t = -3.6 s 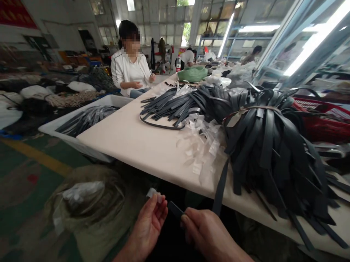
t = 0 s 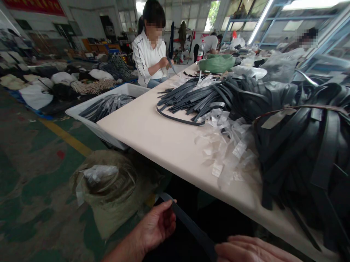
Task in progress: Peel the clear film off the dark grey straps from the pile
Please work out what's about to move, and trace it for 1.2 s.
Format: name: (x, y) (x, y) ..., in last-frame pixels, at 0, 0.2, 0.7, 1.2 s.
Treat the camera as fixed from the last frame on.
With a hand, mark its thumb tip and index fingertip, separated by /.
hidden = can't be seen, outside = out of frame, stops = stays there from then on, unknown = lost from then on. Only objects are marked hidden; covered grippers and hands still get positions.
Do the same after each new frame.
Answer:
clear film sleeve: (166, 197) (166, 198) (166, 200) (170, 204)
left hand: (169, 202)/(172, 202) (169, 203)/(173, 204) (169, 205)/(173, 207) (177, 211)/(179, 215)

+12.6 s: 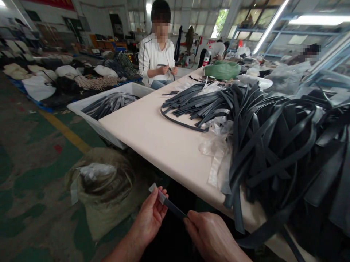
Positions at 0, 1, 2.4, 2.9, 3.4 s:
dark grey strap: (176, 210) (170, 201) (182, 226) (175, 221) (171, 216)
clear film sleeve: (156, 192) (148, 183) (165, 201) (160, 201) (163, 202)
left hand: (157, 192)/(159, 190) (164, 194)/(169, 194) (163, 197)/(167, 197) (161, 198)/(165, 198) (164, 202)/(167, 201)
right hand: (186, 217)/(192, 233) (183, 206)/(175, 190) unknown

